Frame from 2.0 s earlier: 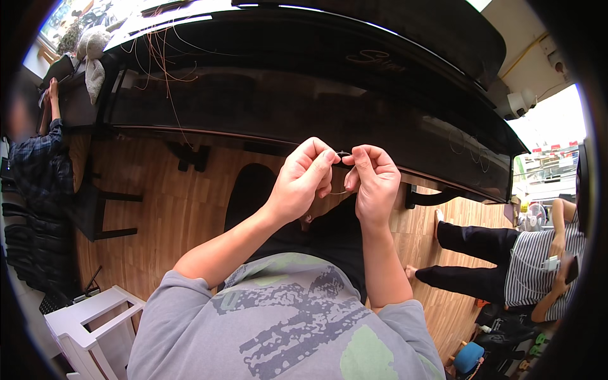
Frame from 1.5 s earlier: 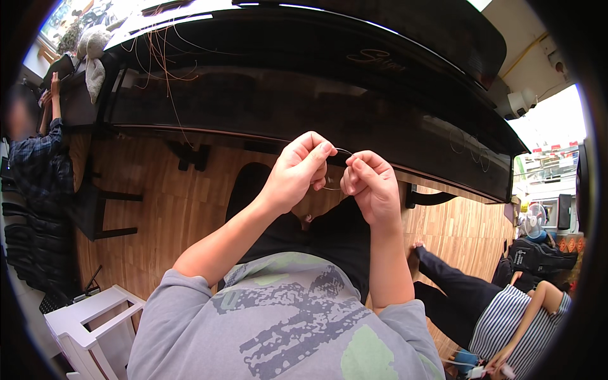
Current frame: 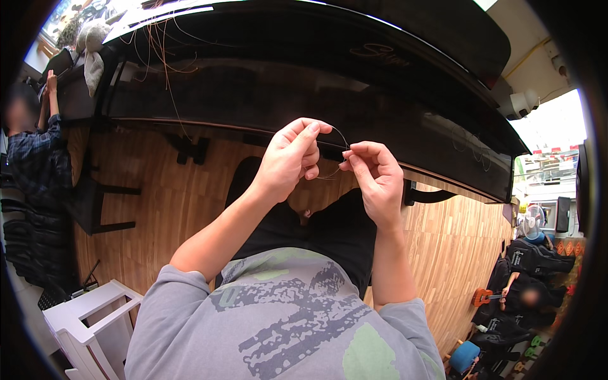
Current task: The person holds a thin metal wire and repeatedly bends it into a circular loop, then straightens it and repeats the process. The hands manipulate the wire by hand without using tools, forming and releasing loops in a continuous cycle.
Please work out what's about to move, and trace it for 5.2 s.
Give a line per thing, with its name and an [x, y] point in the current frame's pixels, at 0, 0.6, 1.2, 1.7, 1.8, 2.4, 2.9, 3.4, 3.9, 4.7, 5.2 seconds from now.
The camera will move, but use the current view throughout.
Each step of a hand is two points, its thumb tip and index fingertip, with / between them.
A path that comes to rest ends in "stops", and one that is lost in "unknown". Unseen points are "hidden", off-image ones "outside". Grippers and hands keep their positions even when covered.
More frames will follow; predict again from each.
thin coiled metal wire: [324, 152] [325, 156] [324, 156] [321, 153] [319, 155] [331, 145] [328, 158] [330, 162] [331, 174] stops
left hand: [314, 123]/[326, 132] [320, 130]/[334, 139] [313, 126]/[328, 135] [309, 124]/[324, 132] [311, 125]/[326, 130] [324, 167]/[331, 158] [328, 148]/[333, 145] [332, 153]/[337, 144] [337, 159]/[339, 150] [323, 147]/[324, 143] [331, 146]/[335, 145]
right hand: [352, 158]/[352, 146] [350, 158]/[343, 153] [351, 161]/[342, 149] [346, 164]/[340, 143] [346, 170]/[339, 146] [360, 154]/[352, 143] [344, 161]/[344, 144] [352, 157]/[353, 155] [345, 161]/[349, 167] [342, 165]/[334, 162] [340, 165]/[339, 152]

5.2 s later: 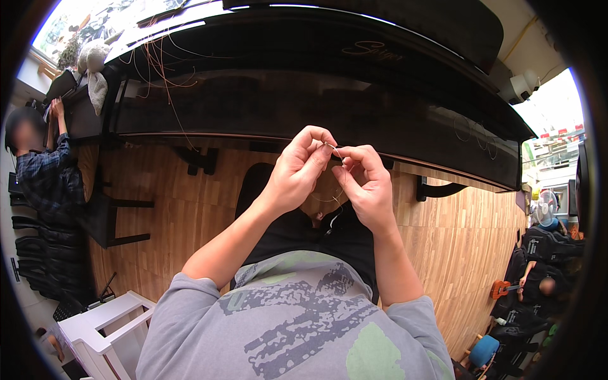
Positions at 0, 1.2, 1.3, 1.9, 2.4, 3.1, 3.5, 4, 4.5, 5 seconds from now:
thin coiled metal wire: [329, 175] [334, 181] [334, 183] [340, 171] [336, 171] [334, 176] [337, 181] [336, 180] [341, 176] [342, 191]
left hand: [328, 147]/[333, 146] [335, 170]/[340, 167] [331, 169]/[337, 162] [326, 164]/[341, 147] [333, 151]/[338, 154] [327, 148]/[334, 150] [338, 166]/[345, 161] [341, 173]/[339, 167] [332, 163]/[331, 163] [340, 175]/[348, 177]
right hand: [340, 165]/[337, 152] [366, 150]/[360, 138] [367, 152]/[360, 141] [354, 166]/[357, 160] [343, 180]/[340, 171] [344, 187]/[348, 171] [346, 179]/[346, 162] [354, 184]/[345, 159] [355, 195]/[343, 176] [368, 176]/[367, 165]

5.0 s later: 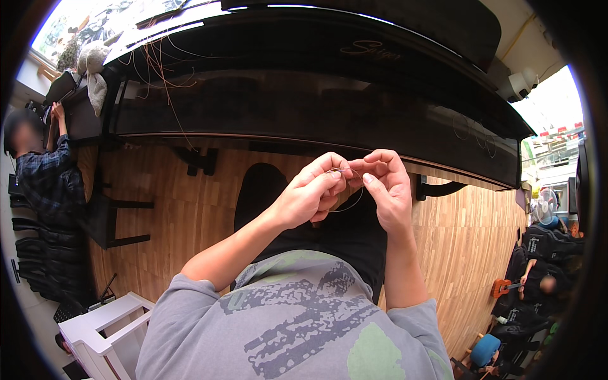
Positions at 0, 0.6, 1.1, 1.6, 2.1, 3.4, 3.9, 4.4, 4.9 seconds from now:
thin coiled metal wire: [341, 189] [337, 188] [335, 168] [343, 173] [333, 179] [333, 177] [334, 170] [338, 168] [343, 177]
left hand: [339, 173]/[346, 175] [325, 169]/[338, 170] [323, 161]/[329, 154] [330, 156]/[335, 160] [330, 152]/[331, 172] [319, 159]/[322, 148] [325, 170]/[326, 155] [329, 160]/[331, 167] [335, 158]/[333, 173]
right hand: [367, 174]/[365, 163] [370, 171]/[371, 159] [382, 160]/[383, 159] [361, 185]/[359, 185] [347, 169]/[351, 165] [366, 167]/[356, 163] [390, 168]/[380, 157] [395, 166]/[377, 170] [360, 174]/[360, 164]

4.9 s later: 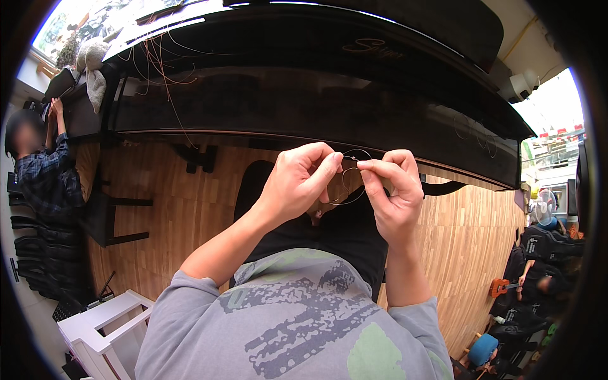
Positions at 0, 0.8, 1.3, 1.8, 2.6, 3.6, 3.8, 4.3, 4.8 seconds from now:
thin coiled metal wire: [346, 177] [331, 183] [332, 181] [333, 177] [334, 187] [339, 177] [335, 176] [336, 178] [338, 184]
left hand: [338, 157]/[335, 173] [348, 165]/[350, 169] [349, 175]/[349, 168] [344, 167]/[343, 162] [346, 169]/[349, 163] [339, 153]/[339, 154] [340, 150]/[339, 157] [333, 147]/[337, 157] [330, 150]/[338, 160]
right hand: [362, 174]/[363, 163] [350, 187]/[347, 177] [349, 185]/[352, 183] [344, 187]/[361, 172] [360, 158]/[353, 159] [354, 171]/[357, 167] [354, 169]/[359, 166] [353, 179]/[357, 173] [368, 180]/[353, 175]

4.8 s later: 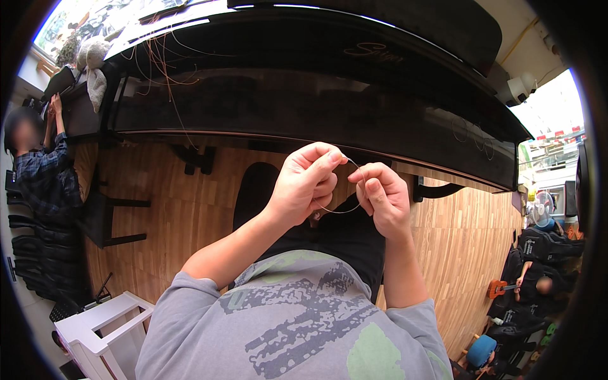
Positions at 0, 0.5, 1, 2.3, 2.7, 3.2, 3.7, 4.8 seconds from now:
thin coiled metal wire: [340, 185] [343, 185] [337, 173] [336, 168] [337, 168] [333, 172] [334, 178] [342, 178]
left hand: [332, 152]/[340, 162] [349, 179]/[350, 169] [338, 157]/[334, 160] [337, 152]/[343, 153] [334, 152]/[340, 143] [343, 161]/[349, 151] [338, 159]/[342, 146] [337, 185]/[340, 174]
right hand: [370, 181]/[355, 176] [366, 174]/[365, 169] [355, 172]/[353, 164] [359, 166]/[351, 161] [358, 171]/[349, 163] [350, 175]/[345, 157] [351, 174]/[350, 153] [369, 164]/[367, 162]

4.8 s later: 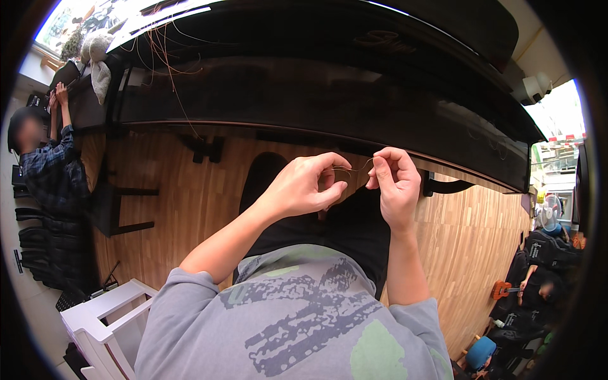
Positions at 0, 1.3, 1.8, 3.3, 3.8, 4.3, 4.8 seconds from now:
thin coiled metal wire: [348, 172] [345, 165] [344, 174] [345, 177] [343, 175] [343, 180] [344, 191]
left hand: [343, 179]/[346, 168] [335, 146]/[348, 146] [328, 149]/[345, 152] [349, 152]/[353, 157] [343, 153]/[343, 158] [336, 153]/[343, 156] [333, 157]/[339, 163]
right hand: [377, 158]/[375, 156] [356, 169]/[362, 161] [364, 159]/[354, 156] [360, 168]/[361, 156] [355, 171]/[355, 154] [371, 157]/[352, 149] [364, 178]/[356, 164]

